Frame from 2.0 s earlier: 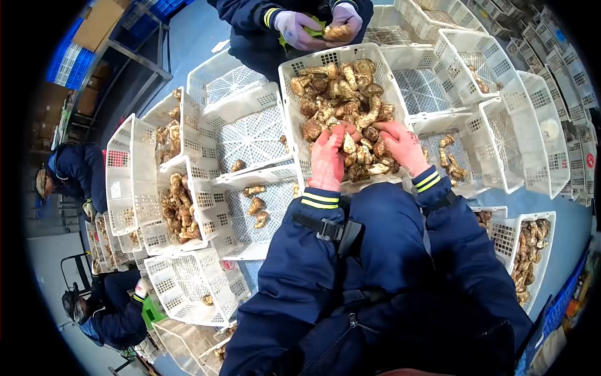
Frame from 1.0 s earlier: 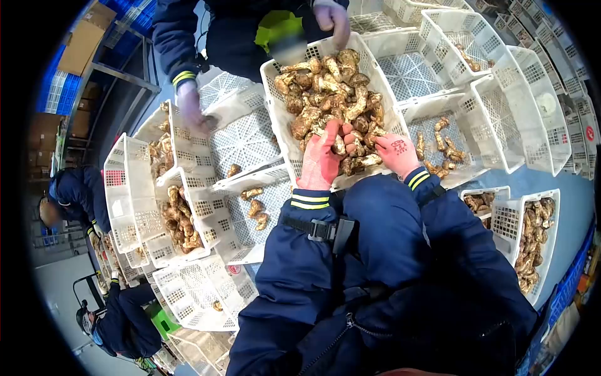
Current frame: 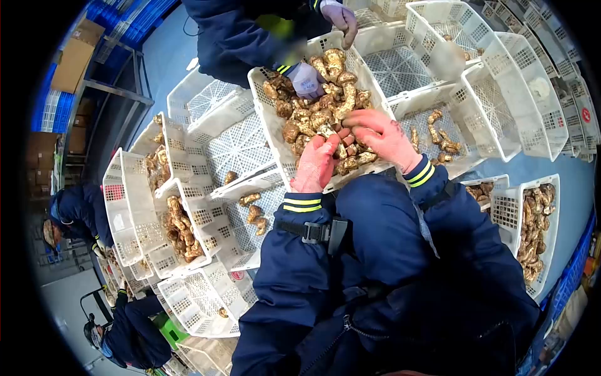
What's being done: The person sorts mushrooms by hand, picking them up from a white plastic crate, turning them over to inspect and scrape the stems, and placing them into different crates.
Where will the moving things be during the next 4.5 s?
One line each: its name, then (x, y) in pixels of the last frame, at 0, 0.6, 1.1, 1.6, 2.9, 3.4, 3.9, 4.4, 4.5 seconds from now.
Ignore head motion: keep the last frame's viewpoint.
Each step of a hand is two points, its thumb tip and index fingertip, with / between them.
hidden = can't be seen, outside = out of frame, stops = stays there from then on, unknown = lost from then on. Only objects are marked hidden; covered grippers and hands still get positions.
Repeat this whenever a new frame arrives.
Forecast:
left hand: (334, 133)/(338, 133) (334, 132)/(332, 139) (341, 134)/(342, 138) (330, 129)/(334, 128) (319, 124)/(325, 120) (332, 124)/(332, 123) (326, 122)/(325, 122) stops
right hand: (361, 131)/(351, 121) (351, 134)/(337, 121) (354, 137)/(340, 127) (357, 128)/(345, 119) (345, 127)/(340, 141) (344, 138)/(350, 128) (341, 140)/(344, 128) (350, 132)/(347, 124) (345, 136)/(342, 125)

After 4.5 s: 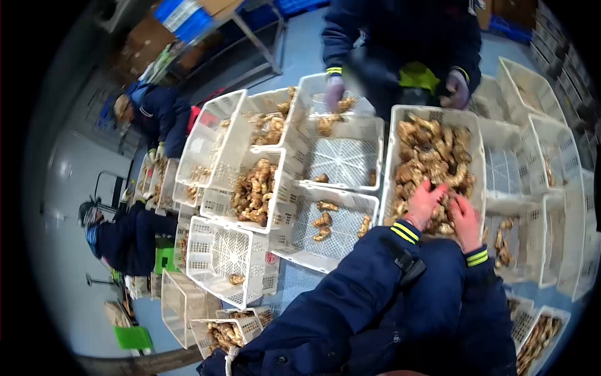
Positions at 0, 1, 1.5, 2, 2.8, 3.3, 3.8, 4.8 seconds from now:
right hand: (452, 202)/(453, 192) (448, 202)/(444, 201) (449, 202)/(447, 209) (448, 203)/(447, 211) (449, 202)/(444, 205) (453, 201)/(461, 192) (471, 194)/(460, 191) (455, 200)/(454, 191)

